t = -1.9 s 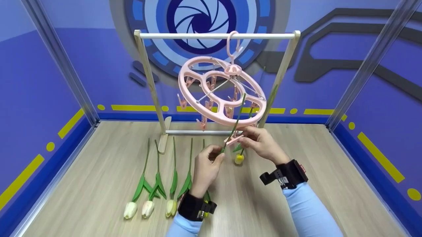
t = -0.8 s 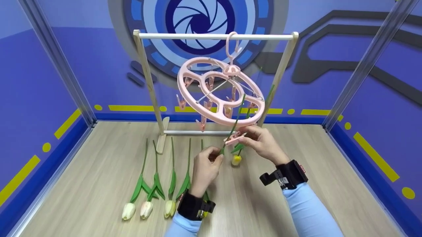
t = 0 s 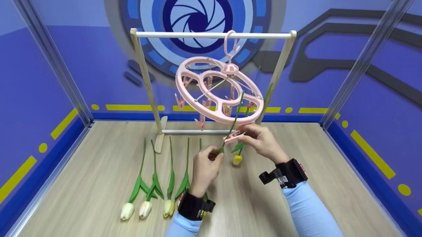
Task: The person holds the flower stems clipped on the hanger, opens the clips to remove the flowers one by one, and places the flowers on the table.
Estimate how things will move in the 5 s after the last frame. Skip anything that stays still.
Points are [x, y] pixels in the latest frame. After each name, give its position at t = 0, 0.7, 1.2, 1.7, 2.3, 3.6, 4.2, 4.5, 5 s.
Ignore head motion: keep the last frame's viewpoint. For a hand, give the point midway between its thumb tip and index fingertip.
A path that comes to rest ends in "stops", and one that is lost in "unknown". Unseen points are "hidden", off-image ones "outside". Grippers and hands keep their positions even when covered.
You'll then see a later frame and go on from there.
right hand: [238, 138] [240, 140] [241, 140] [243, 139] [244, 138] [244, 136] [245, 134] [248, 139] [256, 149]

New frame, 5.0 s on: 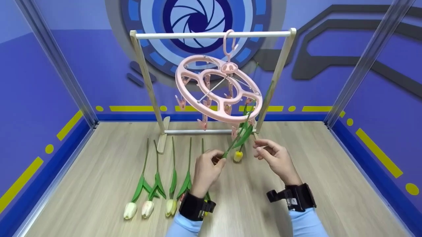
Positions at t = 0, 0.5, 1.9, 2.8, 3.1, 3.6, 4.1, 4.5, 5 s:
pale pink tulip: [226, 155] [229, 157] [234, 169] [226, 169] [225, 171] [223, 175] [222, 177] [222, 177] [230, 177]
left hand: [228, 160] [231, 162] [236, 175] [228, 172] [225, 172] [222, 176] stops
right hand: [258, 148] [267, 155] [271, 156] [266, 158] [263, 160] [261, 162] [258, 165] stops

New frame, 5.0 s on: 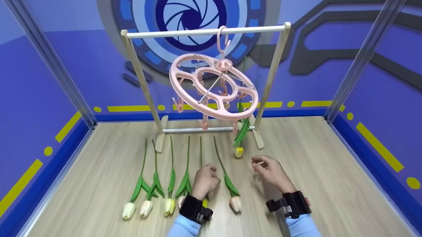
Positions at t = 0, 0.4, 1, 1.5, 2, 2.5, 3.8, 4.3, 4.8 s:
pale pink tulip: [226, 176] [229, 176] [228, 175] [222, 176] [221, 176] [223, 200] stops
yellow tulip: [243, 132] [243, 132] [243, 132] [243, 132] [243, 132] [243, 132] [243, 133] [247, 140] [245, 148]
left hand: [220, 177] [231, 177] [239, 190] [233, 191] [229, 193] [230, 176] [243, 138] [250, 145] [249, 153]
right hand: [254, 164] [254, 164] [254, 164] [254, 164] [256, 154] [260, 129] [249, 121] [248, 127] [247, 129]

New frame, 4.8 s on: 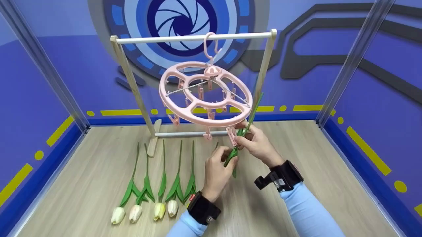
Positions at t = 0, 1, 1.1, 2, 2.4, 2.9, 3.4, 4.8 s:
yellow tulip: [234, 152] [228, 153] [228, 153] [227, 155] [226, 155] [225, 155] stops
left hand: [238, 156] [227, 160] stops
right hand: [236, 133] [229, 139] [229, 140] [229, 141] [229, 142] [231, 139] [231, 139] [237, 141]

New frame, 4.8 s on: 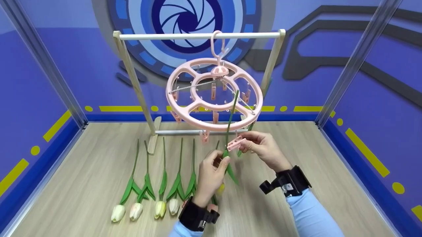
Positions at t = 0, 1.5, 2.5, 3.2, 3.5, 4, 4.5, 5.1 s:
yellow tulip: [226, 153] [225, 153] [231, 161] [238, 170] [240, 174] [234, 175] [229, 176] [230, 178]
left hand: [231, 159] [231, 160] [236, 168] [242, 177] [244, 182] [237, 180] [232, 180] [230, 181]
right hand: [241, 141] [243, 141] [246, 135] [253, 144] [257, 150] [264, 156] [263, 158] [261, 159]

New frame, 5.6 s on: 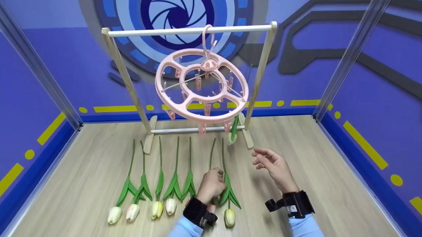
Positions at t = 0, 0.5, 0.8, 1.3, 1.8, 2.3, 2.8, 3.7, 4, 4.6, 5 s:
white tulip: [235, 124] [235, 124] [235, 124] [235, 124] [235, 124] [235, 124] [235, 130] [234, 144] [230, 147] [222, 151] [216, 151]
left hand: [227, 182] [227, 182] [226, 178] [232, 169] [243, 151] [239, 137] [236, 135] [234, 146] [231, 149] [229, 154] [225, 152]
right hand: [258, 156] [257, 156] [256, 152] [254, 123] [253, 113] [246, 109] [243, 116] [237, 124] [234, 128] [228, 129] [229, 131]

